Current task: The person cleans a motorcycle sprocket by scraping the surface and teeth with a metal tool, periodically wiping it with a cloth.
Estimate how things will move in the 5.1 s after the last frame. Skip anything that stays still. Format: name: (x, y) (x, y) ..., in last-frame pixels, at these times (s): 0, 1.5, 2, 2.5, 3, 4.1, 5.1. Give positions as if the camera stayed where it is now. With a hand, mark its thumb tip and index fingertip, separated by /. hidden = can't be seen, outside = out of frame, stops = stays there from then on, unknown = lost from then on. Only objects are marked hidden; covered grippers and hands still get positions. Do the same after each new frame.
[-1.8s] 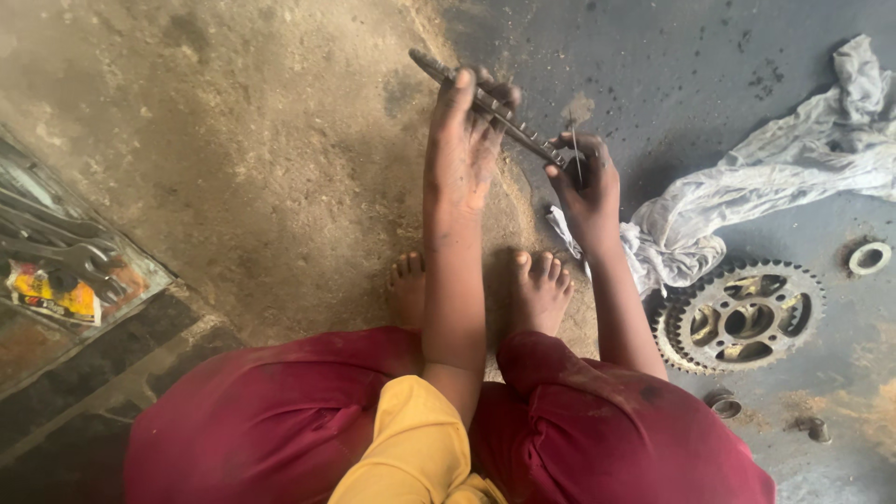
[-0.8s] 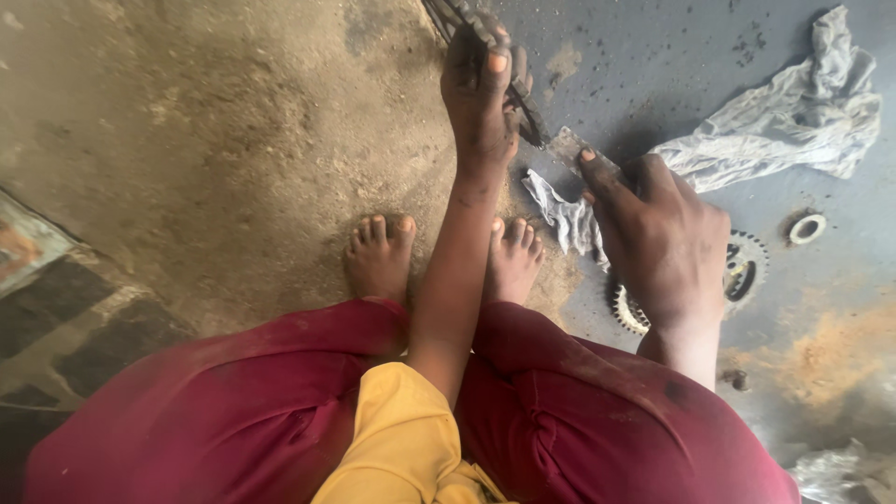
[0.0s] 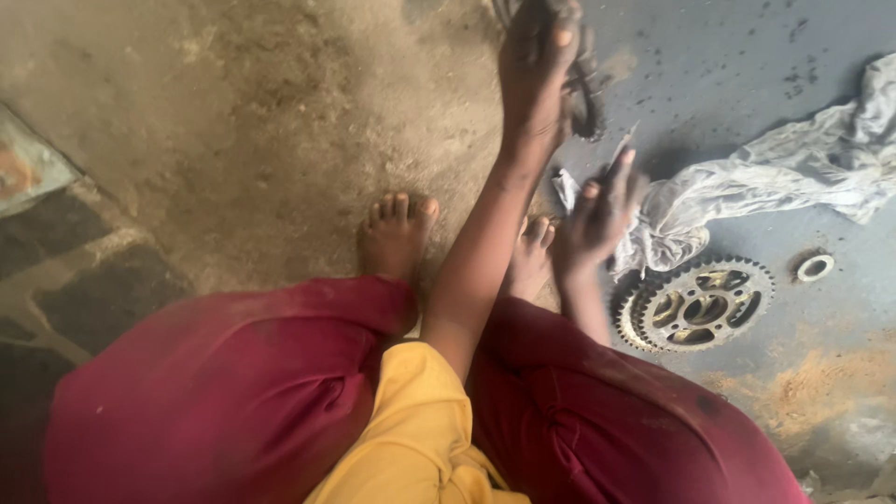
dark greasy motorcycle sprocket: (549, 45) (539, 51) (545, 52) (540, 43) (536, 45) (553, 34) (569, 39)
flat metal scraper blade: (619, 157) (608, 122) (618, 133) (604, 131) (617, 141) (636, 113) (631, 109)
left hand: (567, 19)/(574, 26) (571, 27)/(574, 22) (580, 42)/(573, 40) (578, 35)/(574, 14) (563, 39)/(593, 33) (592, 37)/(611, 19) (606, 39)/(625, 26)
right hand: (593, 170)/(618, 144) (621, 154)/(625, 130) (623, 167)/(630, 140) (594, 175)/(611, 132) (613, 174)/(625, 143) (632, 156)/(636, 129) (618, 134)/(640, 101)

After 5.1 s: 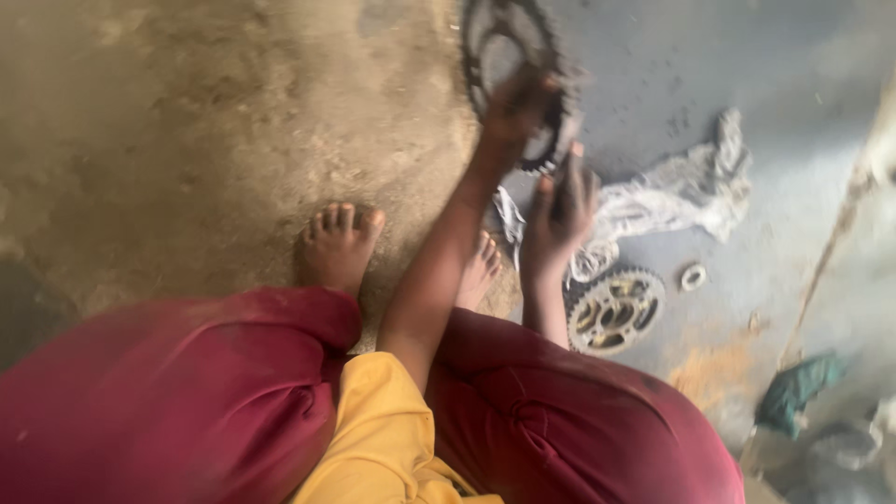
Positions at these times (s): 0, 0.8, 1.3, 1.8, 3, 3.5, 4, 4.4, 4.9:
dark greasy motorcycle sprocket: (518, 77) (512, 82) (509, 85) (511, 81) (514, 78) (507, 79) (501, 81) (533, 69) (507, 72)
flat metal scraper blade: (570, 147) (575, 141) (576, 150) (586, 139) (597, 124) (591, 126) (613, 99) (613, 109) (602, 85)
left hand: (551, 83)/(565, 75) (549, 94)/(560, 108) (562, 108)/(559, 116) (547, 96)/(560, 104) (562, 106)/(554, 124) (551, 109)/(548, 126) (540, 110)/(542, 126) (570, 109)/(565, 129) (549, 106)/(555, 118)
right hand: (558, 168)/(578, 141) (573, 175)/(584, 153) (576, 178)/(583, 159) (566, 167)/(589, 144) (602, 152)/(602, 135) (578, 160)/(598, 133) (597, 141)/(605, 122) (620, 139)/(626, 128) (608, 112)/(614, 95)

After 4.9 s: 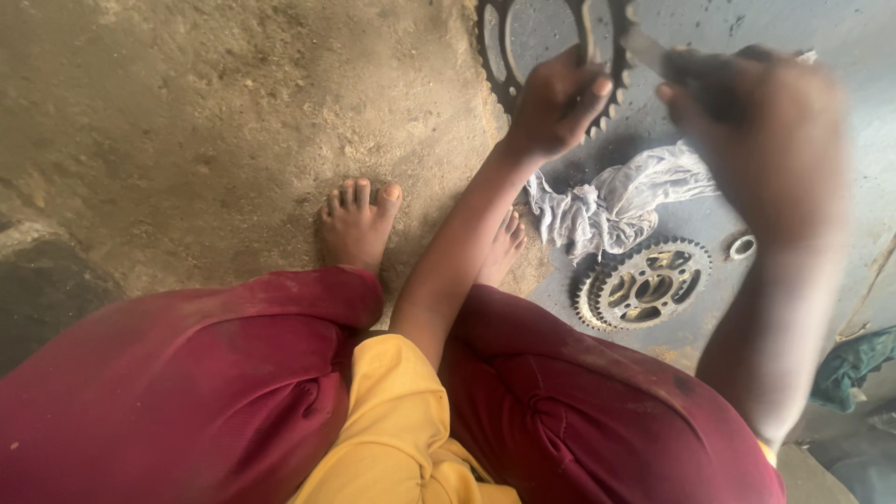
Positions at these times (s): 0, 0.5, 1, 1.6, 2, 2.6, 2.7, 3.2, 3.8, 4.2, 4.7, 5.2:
dark greasy motorcycle sprocket: (554, 48) (548, 58) (541, 67) (573, 68) (569, 64) (552, 57) (542, 55) (562, 40) (561, 37) (565, 45) (563, 47) (563, 52)
flat metal scraper blade: (664, 62) (636, 106) (727, 81) (644, 90) (629, 106) (611, 159) (616, 150) (605, 147) (606, 139) (622, 154) (611, 145) (617, 144)
left hand: (600, 86)/(603, 98) (595, 91)/(595, 107) (586, 108)/(582, 120) (586, 131)/(612, 106) (572, 13)/(579, 10) (567, 18)/(594, 37) (549, 15)/(583, 31) (567, 3)/(593, 41) (579, 7)/(597, 22) (589, 21)/(595, 33) (581, 21)/(582, 44) (587, 38)/(593, 34)
right hand: (668, 91)/(677, 74) (633, 139)/(642, 126) (699, 108)/(738, 72) (599, 115)/(632, 74) (601, 134)/(634, 89) (609, 191)/(617, 162) (605, 182)/(616, 155) (595, 181)/(613, 143) (599, 175)/(611, 145) (603, 179)/(619, 156) (606, 181)/(612, 155) (606, 175)/(620, 154)

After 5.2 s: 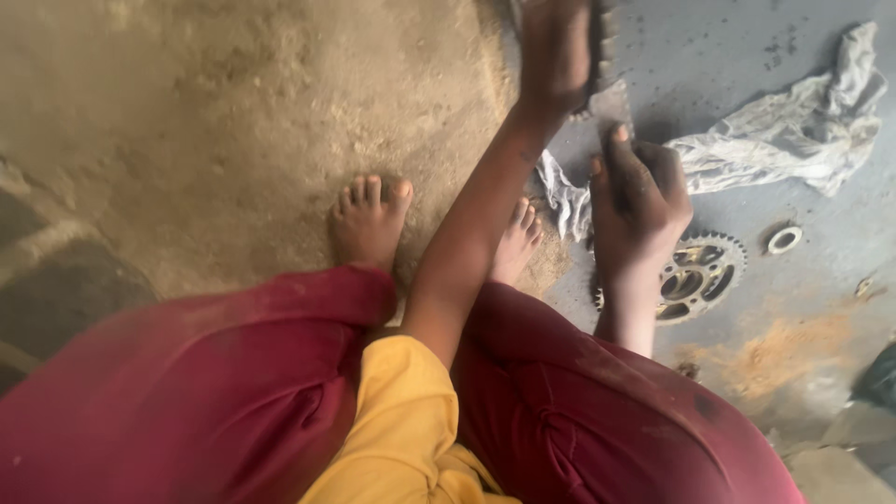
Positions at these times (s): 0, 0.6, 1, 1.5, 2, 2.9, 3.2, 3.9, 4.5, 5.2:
dark greasy motorcycle sprocket: (560, 25) (542, 29) (530, 29) (547, 18) (538, 6) outside outside outside outside outside
flat metal scraper blade: (615, 122) (603, 120) (638, 122) (611, 112) (614, 109) (618, 54) (645, 62) outside outside hidden
left hand: (584, 6)/outside (562, 22)/(567, 5) (584, 33)/(584, 0) (567, 25)/(588, 43) (560, 13)/(574, 44) outside outside outside outside outside
right hand: (607, 156)/(619, 133) (595, 157)/(609, 133) (613, 146)/(617, 131) (610, 155)/(619, 129) (604, 154)/(620, 117) (608, 100)/(626, 54) (688, 56)/outside outside (613, 30)/(630, 6) unknown

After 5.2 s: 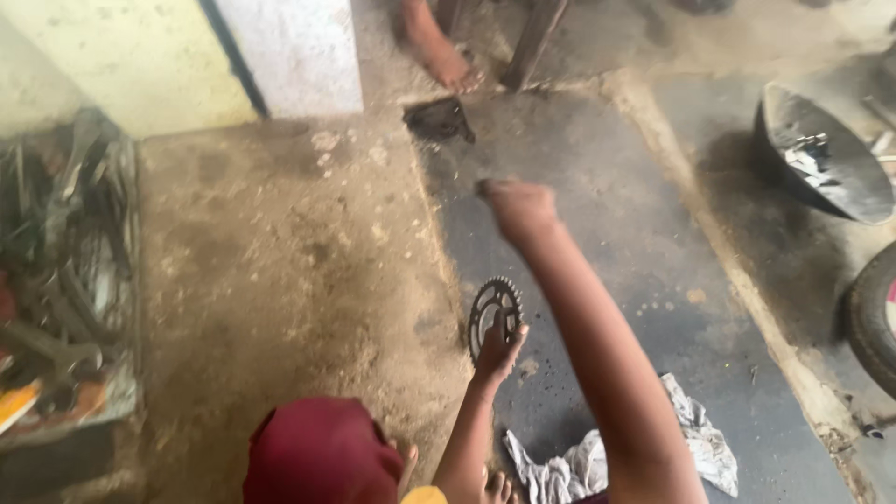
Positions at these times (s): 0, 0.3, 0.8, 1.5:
flat metal scraper blade: (487, 188) (560, 151) (565, 296) (517, 349)
left hand: (522, 327)/(516, 315) (528, 322)/(523, 305) (502, 314)/(517, 332) (511, 314)/(497, 306)
right hand: (515, 197)/(498, 182) (566, 177)/(567, 155) (577, 316)/(568, 280) (490, 360)/(512, 332)

